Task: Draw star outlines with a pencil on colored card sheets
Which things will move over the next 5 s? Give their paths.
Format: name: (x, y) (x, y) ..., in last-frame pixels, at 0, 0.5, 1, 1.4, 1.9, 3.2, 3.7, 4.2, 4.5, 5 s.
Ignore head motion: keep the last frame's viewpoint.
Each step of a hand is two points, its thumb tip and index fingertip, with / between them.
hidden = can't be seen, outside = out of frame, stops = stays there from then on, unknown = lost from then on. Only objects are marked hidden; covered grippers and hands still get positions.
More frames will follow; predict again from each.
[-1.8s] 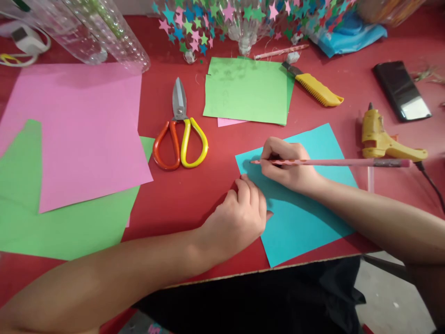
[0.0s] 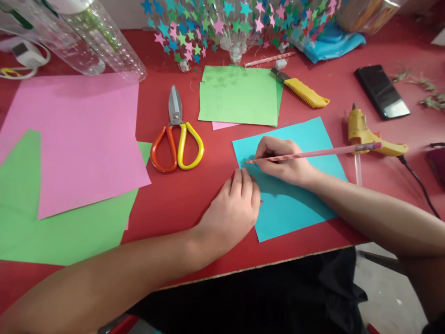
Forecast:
pink pencil: (314, 154) (313, 149) (312, 151) (313, 154) (324, 148) (307, 160) (317, 159) (324, 156) (321, 161) (315, 166)
right hand: (259, 161)/(262, 164) (258, 161)/(263, 165) (258, 158)/(263, 159) (260, 157)/(265, 159) (263, 159)/(268, 162) (255, 163)/(260, 165) (259, 160)/(266, 162) (264, 158)/(270, 160) (262, 163)/(266, 164) (258, 167)/(262, 169)

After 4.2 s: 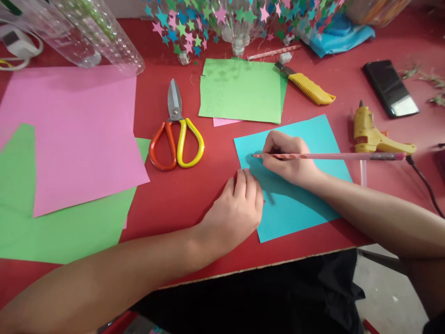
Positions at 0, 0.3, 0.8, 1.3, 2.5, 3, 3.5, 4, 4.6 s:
pink pencil: (328, 156) (325, 161) (319, 166) (335, 135) (324, 152) (330, 153) (337, 146) (328, 151) (321, 160)
right hand: (265, 157)/(272, 159) (263, 162)/(268, 163) (260, 166)/(264, 168) (263, 147)/(267, 152) (263, 161)/(267, 165) (264, 160)/(269, 162) (268, 163)/(274, 166) (263, 164)/(269, 167) (259, 164)/(264, 168)

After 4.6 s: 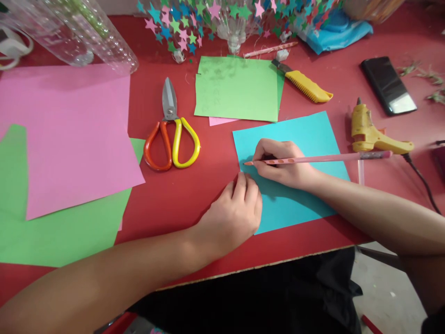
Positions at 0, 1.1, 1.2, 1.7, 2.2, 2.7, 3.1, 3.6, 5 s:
pink pencil: (318, 159) (335, 154) (333, 155) (325, 160) (326, 132) (325, 148) (317, 154) (317, 155) (333, 151)
turquoise card sheet: (292, 171) (292, 171) (292, 171) (292, 171) (292, 171) (286, 162) stops
right hand: (256, 164)/(260, 168) (266, 160)/(270, 165) (265, 162)/(269, 165) (260, 167)/(264, 170) (258, 149)/(265, 157) (261, 160)/(262, 161) (259, 168)/(262, 171) (257, 165)/(262, 168) (263, 166)/(269, 169)

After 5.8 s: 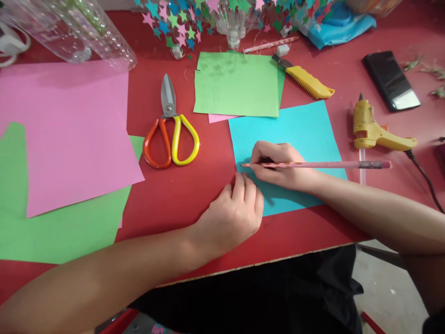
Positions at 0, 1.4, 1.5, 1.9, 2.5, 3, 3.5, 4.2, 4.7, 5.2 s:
pink pencil: (316, 165) (327, 170) (325, 171) (335, 141) (320, 149) (315, 151) (319, 151) (329, 145) (325, 149) (312, 158)
right hand: (254, 166)/(260, 169) (259, 170)/(264, 172) (259, 172)/(263, 173) (259, 150)/(267, 158) (256, 161)/(260, 164) (254, 162)/(259, 165) (254, 157)/(261, 160) (260, 162)/(268, 164) (257, 163)/(264, 165) (250, 163)/(256, 167)

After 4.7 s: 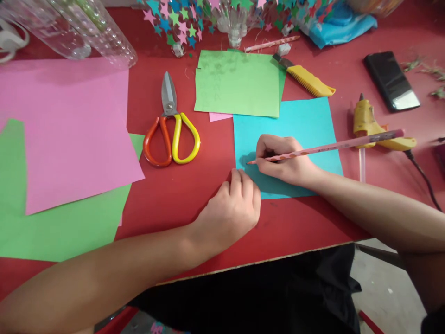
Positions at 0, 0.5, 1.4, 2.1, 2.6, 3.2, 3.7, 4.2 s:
pink pencil: (325, 148) (313, 157) (329, 155) (330, 159) (324, 166) (321, 157) (323, 149) (349, 152)
left hand: (246, 192)/(248, 178) (246, 191)/(248, 179) (246, 192)/(248, 178) (246, 192)/(248, 179) (247, 191)/(249, 179) (247, 191)/(248, 179) (246, 191)/(248, 179) (246, 172)/(248, 151)
right hand: (257, 162)/(265, 164) (251, 162)/(257, 165) (260, 158)/(268, 161) (261, 162)/(266, 165) (256, 167)/(262, 171) (255, 165)/(261, 168) (254, 158)/(263, 160) (268, 158)/(272, 158)

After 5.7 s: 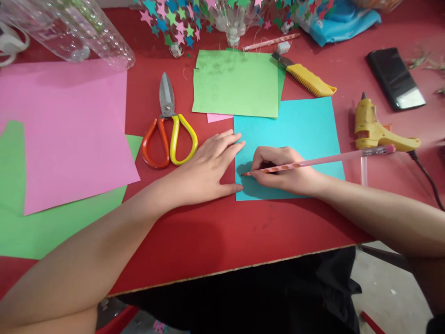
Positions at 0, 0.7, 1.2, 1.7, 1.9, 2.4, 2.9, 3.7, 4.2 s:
pink pencil: (318, 161) (328, 160) (331, 158) (318, 167) (314, 170) (327, 169) (336, 168) (325, 182) (335, 135)
right hand: (253, 174)/(260, 177) (258, 173)/(265, 175) (261, 176)/(268, 178) (251, 176)/(258, 178) (250, 175)/(256, 178) (256, 173)/(262, 175) (261, 172)/(267, 174) (257, 185)/(261, 186) (256, 151)/(263, 159)

